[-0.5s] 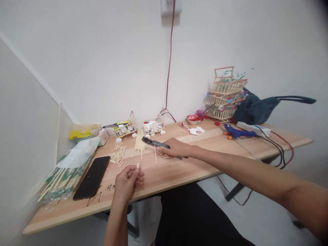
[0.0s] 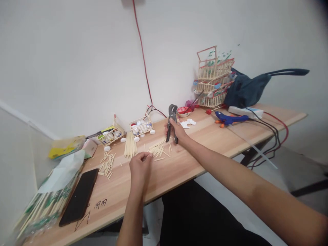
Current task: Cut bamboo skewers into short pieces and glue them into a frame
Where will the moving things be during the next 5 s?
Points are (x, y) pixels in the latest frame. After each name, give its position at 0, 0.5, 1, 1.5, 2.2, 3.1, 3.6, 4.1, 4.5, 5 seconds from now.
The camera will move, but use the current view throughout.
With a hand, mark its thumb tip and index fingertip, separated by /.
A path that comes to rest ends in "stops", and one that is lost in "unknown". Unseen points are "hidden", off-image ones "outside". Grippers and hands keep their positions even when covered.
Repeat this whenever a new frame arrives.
black cutting pliers: (172, 122) (169, 122) (169, 123) (162, 126) (159, 128) (154, 134) (158, 128) (152, 136) stops
bamboo skewer: (145, 148) (145, 148) (143, 156) (149, 145) (157, 142) (153, 151) (150, 154) (148, 151) (149, 144) (149, 143)
short bamboo piece: (151, 154) (151, 156) (150, 157) (150, 158) (161, 152) (156, 153) (153, 161) (152, 156) (154, 149) (155, 148)
left hand: (152, 155)/(153, 158) (148, 160)/(147, 166) (136, 166)/(138, 170) (153, 155)/(150, 151) (163, 152)/(162, 150) (160, 156)/(158, 155) (156, 162)/(155, 164) (155, 157)/(153, 159) (158, 149)/(157, 150) (159, 148)/(156, 149)
right hand: (170, 118)/(166, 126) (166, 120)/(163, 128) (166, 120)/(163, 128) (160, 130)/(155, 135) (155, 136)/(159, 141) (154, 144)/(153, 144) (157, 136)/(153, 138) (154, 146)/(152, 145) (154, 144)/(154, 144) (154, 143)/(154, 142)

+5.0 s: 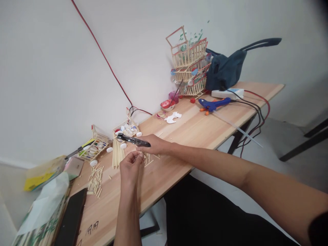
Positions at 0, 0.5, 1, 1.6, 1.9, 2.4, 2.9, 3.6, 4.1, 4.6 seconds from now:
black cutting pliers: (134, 141) (134, 141) (132, 150) (126, 175) (127, 177) (128, 178) (126, 181) (125, 184) (126, 183) (124, 158)
bamboo skewer: (134, 150) (134, 149) (113, 153) (122, 158) (124, 159) (124, 162) (121, 172) (120, 175) (84, 219) (84, 219)
short bamboo piece: (140, 154) (141, 153) (112, 168) (117, 179) (119, 180) (120, 182) (118, 188) (118, 193) stops
left hand: (144, 154)/(143, 155) (144, 152)/(144, 153) (116, 172)/(119, 173) (114, 186)/(121, 184) (116, 188)/(122, 190) (117, 190)/(124, 191) (116, 196)/(123, 195) (117, 199)/(121, 193) stops
right hand: (138, 150)/(138, 148) (138, 149)/(140, 149) (135, 161)/(143, 159) (125, 188)/(143, 182) (126, 188)/(143, 184) (126, 187)/(146, 181) (125, 191)/(142, 178) (126, 193)/(142, 179) (125, 193)/(142, 177) (122, 166)/(139, 164)

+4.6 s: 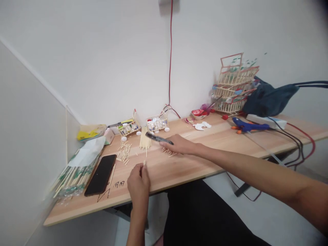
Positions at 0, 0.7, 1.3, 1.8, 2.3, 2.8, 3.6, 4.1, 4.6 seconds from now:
black cutting pliers: (159, 139) (187, 122) (184, 122) (181, 124) stops
bamboo skewer: (112, 175) (112, 175) (116, 170) (126, 183) (125, 178) (135, 171) (147, 156) (152, 156) (156, 156)
short bamboo piece: (145, 163) hidden hidden hidden hidden hidden (145, 157) (151, 156) (154, 156)
left hand: (143, 167)/(145, 166) (152, 149)/(152, 152) (114, 175)/(113, 181) (127, 163)/(124, 166) (122, 161)/(121, 163) (136, 167)/(134, 172) (150, 159)/(147, 158) (156, 158)/(153, 158) (160, 158)/(158, 158)
right hand: (160, 143)/(168, 150) (188, 117)/(181, 126) (185, 120)/(178, 128) (181, 123)/(176, 132) (181, 124)/(176, 132) (181, 124)/(176, 132) (180, 125)/(175, 133) (180, 125)/(174, 132) (177, 128)/(173, 133)

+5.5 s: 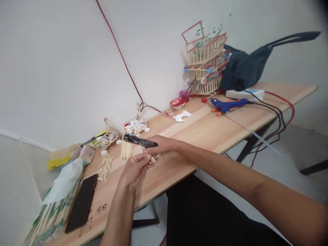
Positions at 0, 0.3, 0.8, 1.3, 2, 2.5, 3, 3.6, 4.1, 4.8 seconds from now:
black cutting pliers: (140, 141) (142, 134) (144, 131) (141, 134) (138, 148) (142, 137) (138, 160) (132, 167) (133, 171) (132, 173)
bamboo skewer: (150, 157) (151, 153) (149, 150) (150, 151) (137, 156) (128, 159) (128, 167) (126, 173) (126, 177) (125, 179)
short bamboo piece: (152, 161) (151, 155) (148, 152) (151, 153) hidden hidden (125, 169) (123, 177) (124, 181) (122, 184)
left hand: (153, 157)/(153, 158) (152, 153)/(156, 154) (152, 155)/(156, 153) (155, 151)/(154, 151) (145, 152)/(143, 152) (129, 161)/(130, 161) (130, 172)/(134, 176) (127, 180)/(132, 179) (128, 183)/(133, 183) (126, 185)/(132, 187)
right hand: (144, 153)/(147, 152) (143, 146)/(149, 146) (143, 144)/(148, 145) (144, 146)/(148, 145) (143, 159)/(141, 148) (143, 146)/(145, 145) (141, 169)/(155, 165) (131, 176)/(148, 173) (132, 180)/(151, 173) (130, 182)/(151, 174)

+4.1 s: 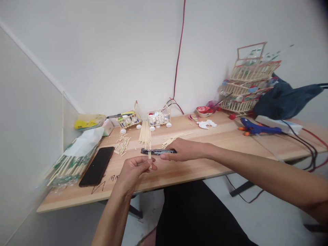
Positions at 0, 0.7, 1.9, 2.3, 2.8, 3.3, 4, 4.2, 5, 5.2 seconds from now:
black cutting pliers: (159, 152) (157, 153) (140, 158) (150, 142) (192, 109) (189, 111) (186, 112) (184, 111) (176, 114) (182, 114)
bamboo skewer: (150, 155) (148, 157) (132, 164) (130, 162) (128, 160) stops
short bamboo piece: (149, 158) (147, 159) (129, 164) (127, 161) (161, 145) hidden hidden hidden hidden hidden
bamboo skewer: hidden hidden (146, 145) (146, 145) hidden hidden (146, 139) (145, 145) (164, 120) (183, 110)
left hand: (154, 160)/(155, 163) (153, 161)/(154, 166) (136, 168)/(135, 171) (135, 166)/(133, 166) (163, 148)/(161, 148) (154, 141)/(151, 142) (143, 147)/(141, 150) (142, 152)/(140, 154) (162, 132)/(157, 133) (167, 125)/(163, 126)
right hand: (161, 158)/(173, 161) (158, 159)/(172, 161) (140, 165)/(154, 162) (149, 142)/(159, 152) (193, 106)/(183, 116) (190, 107)/(181, 117) (187, 110)/(179, 119) (181, 113)/(177, 120) (175, 121)/(173, 123) (176, 119)/(173, 124)

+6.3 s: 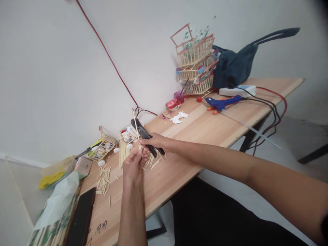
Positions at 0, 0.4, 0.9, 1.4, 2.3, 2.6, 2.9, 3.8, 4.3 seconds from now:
black cutting pliers: (144, 135) (147, 130) (136, 136) (144, 130) (145, 132) (145, 133) (145, 132) (145, 133) (138, 133)
short bamboo piece: (140, 148) (133, 148) (139, 146) (143, 146) (143, 147) (143, 146) (143, 146) (143, 147) (140, 146)
bamboo skewer: (137, 130) (128, 133) (134, 129) (139, 133) (140, 135) (140, 135) (140, 135) (141, 136) (134, 131)
left hand: (143, 150)/(142, 150) (135, 150)/(133, 150) (144, 149)/(143, 149) (147, 150)/(147, 147) (149, 149)/(148, 148) (148, 149)/(148, 149) (148, 149)/(148, 149) (142, 147)/(145, 149) (144, 150)/(144, 151)

